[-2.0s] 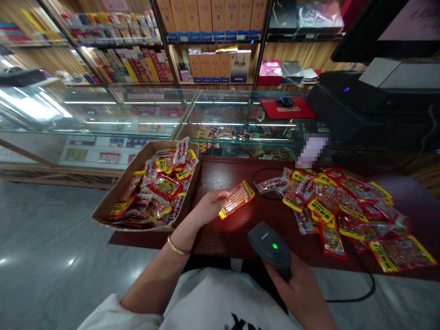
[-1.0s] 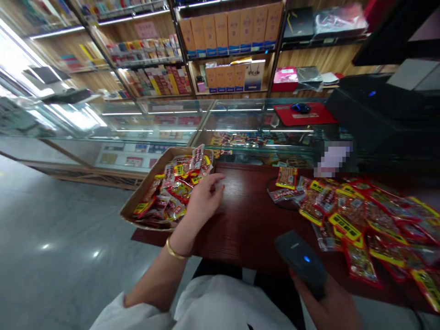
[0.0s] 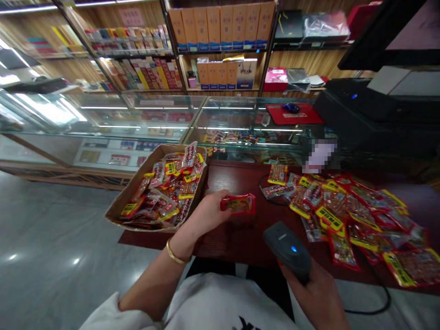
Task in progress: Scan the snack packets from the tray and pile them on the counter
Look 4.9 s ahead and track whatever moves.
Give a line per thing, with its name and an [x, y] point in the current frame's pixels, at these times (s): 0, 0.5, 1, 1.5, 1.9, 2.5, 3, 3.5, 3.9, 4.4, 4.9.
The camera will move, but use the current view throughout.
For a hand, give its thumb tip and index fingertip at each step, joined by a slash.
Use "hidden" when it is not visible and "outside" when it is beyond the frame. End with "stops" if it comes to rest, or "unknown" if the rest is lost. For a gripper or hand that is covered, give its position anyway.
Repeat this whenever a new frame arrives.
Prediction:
handheld barcode scanner: [287, 248] [277, 251] [282, 252] [292, 255] [279, 246] [278, 249] [282, 250] [287, 256] [294, 254] [293, 254] [274, 248]
small red snack packet: [239, 204] [236, 206] [240, 207] [283, 180] stops
red and yellow snack stick packet: hidden hidden hidden hidden hidden [165, 189] [238, 195] [239, 197] [265, 189] [291, 173] [291, 173]
left hand: [230, 210]/[234, 204] [237, 198]/[232, 198] [240, 197]/[236, 197] [279, 179]/[277, 171] [181, 192]/[181, 189] [165, 194]/[163, 183] [231, 195]/[228, 194] [233, 198]/[230, 197] [261, 189]/[258, 188] [238, 190]/[238, 180] [170, 210]/[178, 195]
right hand: [284, 262]/[283, 255] [277, 264]/[275, 257] [280, 264]/[278, 259] [294, 269]/[291, 262] [275, 259]/[276, 255] [275, 262]/[275, 255] [280, 265]/[278, 258] [284, 272]/[281, 267] [292, 266]/[288, 259] [290, 265]/[288, 260] [270, 262]/[271, 255]

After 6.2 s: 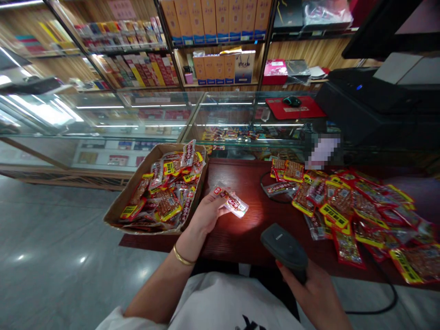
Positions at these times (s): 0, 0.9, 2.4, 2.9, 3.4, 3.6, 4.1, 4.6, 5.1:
handheld barcode scanner: [284, 250] [296, 253] [284, 248] [284, 254] [282, 263] [283, 259] [297, 262] [272, 251] [281, 254]
long clear snack packet: [230, 200] [274, 187] [312, 182] stops
small clear snack packet: hidden hidden [172, 180] [236, 203] [239, 202] [244, 201] [291, 180] stops
clear snack packet with red label: [187, 204] [187, 204] [187, 204] [187, 204] [187, 204] [187, 204] [187, 204] [185, 194] [185, 187]
left hand: [230, 197]/[229, 191] [269, 185]/[268, 181] [185, 186]/[180, 185] [242, 209]/[242, 200] [244, 208]/[245, 202] [249, 204]/[250, 199] [269, 187]/[272, 180] [189, 201]/[187, 187] [179, 188]/[183, 185]
right hand: [282, 262]/[280, 260] [294, 266]/[291, 257] [282, 263]/[281, 257] [281, 270]/[279, 260] [284, 279]/[278, 265] [288, 276]/[281, 261] [291, 276]/[290, 266] [272, 266]/[270, 255] [280, 269]/[278, 256]

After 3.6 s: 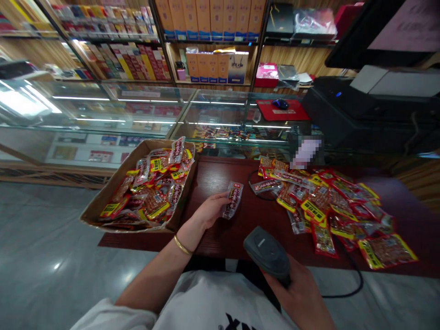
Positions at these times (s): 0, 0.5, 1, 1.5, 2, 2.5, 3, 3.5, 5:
handheld barcode scanner: [267, 253] [279, 255] [257, 246] [265, 248] [259, 252] [258, 252] [273, 251] [271, 248] [266, 247]
small clear snack packet: [232, 199] [277, 178] [277, 178] [277, 178] [277, 178] [277, 178] [277, 178] hidden hidden
clear snack packet with red label: [175, 194] [175, 194] [173, 191] [173, 183] [223, 203] [224, 206] [259, 180] [278, 177] [278, 177]
long yellow-ended snack packet: [155, 204] [155, 204] [155, 204] [155, 204] [155, 204] [155, 204] [155, 204] [155, 204] [233, 205]
left hand: [237, 201]/[238, 196] [256, 185]/[259, 178] [178, 199]/[176, 184] [167, 184]/[172, 182] [222, 196]/[225, 198] [224, 198]/[228, 196] [257, 179]/[258, 175] [220, 188]/[225, 181] [220, 215]/[223, 202]
right hand: [270, 268]/[265, 255] [273, 268]/[273, 260] [256, 259]/[255, 249] [263, 262]/[263, 250] [260, 269]/[256, 254] [260, 269]/[255, 255] [272, 266]/[268, 253] [268, 261]/[268, 252] [264, 262]/[262, 251]

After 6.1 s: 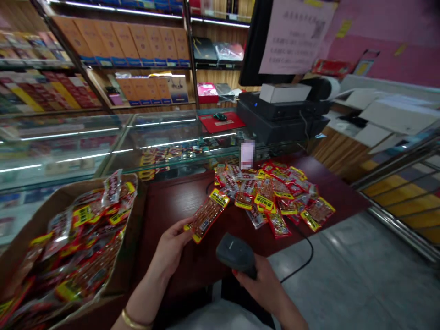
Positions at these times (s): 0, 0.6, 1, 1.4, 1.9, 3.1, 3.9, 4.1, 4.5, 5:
handheld barcode scanner: [236, 254] [234, 237] [238, 239] [242, 240] [239, 239] [235, 247] [233, 241] [233, 240] [237, 242] [239, 242]
long yellow-ended snack packet: [208, 215] [276, 167] stops
large yellow-ended snack packet: [89, 270] [89, 270] [87, 271] [84, 272] [118, 217] [205, 206] [238, 184] [245, 188] stops
left hand: [197, 229]/[196, 219] [266, 184]/[270, 179] [135, 230]/[141, 221] [102, 278]/[107, 254] [122, 234]/[126, 215] [200, 208]/[202, 201] [235, 185]/[235, 183] [235, 191]/[237, 187] [92, 252]/[99, 239] [101, 276]/[107, 259]
right hand: [235, 271]/[231, 266] [232, 250]/[233, 254] [233, 251]/[237, 261] [236, 254]/[238, 256] [234, 253]/[237, 257] [232, 261]/[234, 256] [227, 253]/[230, 258] [226, 254]/[230, 258] [231, 259]/[234, 261] [231, 258]/[234, 258]

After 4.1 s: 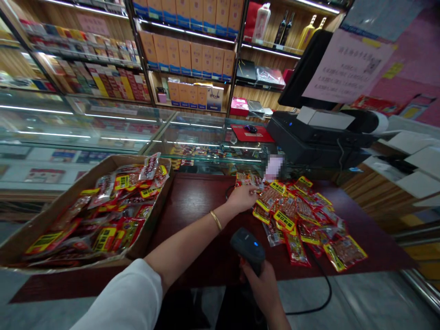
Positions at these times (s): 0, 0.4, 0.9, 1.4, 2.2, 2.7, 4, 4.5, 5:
handheld barcode scanner: [247, 247] [250, 251] [252, 251] [250, 250] [244, 258] [243, 265] [249, 249] [252, 251] [254, 252]
small red-bordered snack packet: hidden hidden [120, 216] [217, 203] [212, 207] [210, 216] [298, 195] [285, 197] [285, 197]
left hand: [258, 198]/[261, 195] [129, 213]/[134, 205] [126, 238]/[133, 225] [214, 204]/[215, 200] [211, 211]/[213, 208] [208, 213]/[209, 214] [291, 189]/[293, 187] [134, 207]/[138, 199] [106, 235]/[103, 210]
right hand: [240, 258]/[240, 266] [242, 266]/[242, 270] [243, 264]/[243, 268] [242, 263]/[241, 266] [239, 273]/[241, 266] [241, 279]/[241, 270] [246, 260]/[245, 263] [246, 266]/[246, 275] [247, 267]/[247, 275]

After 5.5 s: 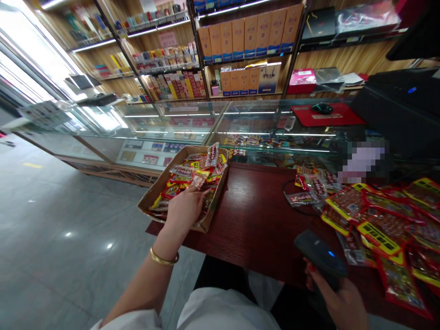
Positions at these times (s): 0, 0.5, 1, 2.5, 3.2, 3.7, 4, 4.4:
handheld barcode scanner: [320, 257] [321, 255] [314, 251] [352, 265] [342, 251] [339, 252] [329, 253] [333, 253]
yellow-topped spicy stick packet: hidden [196, 193] [194, 167] [291, 205] [418, 202] outside stops
left hand: [203, 196]/[202, 202] [201, 198]/[196, 190] [194, 184]/[193, 173] [282, 205]/[291, 202] [416, 204]/[425, 202] [368, 200]/[372, 197] [214, 167]/[215, 162] [216, 158]/[210, 150]
right hand: [308, 269]/[306, 273] [309, 266]/[305, 268] [307, 263]/[304, 268] [336, 272]/[336, 280] [337, 256]/[325, 266] [334, 260]/[318, 263] [322, 265]/[313, 265] [324, 261]/[317, 263]

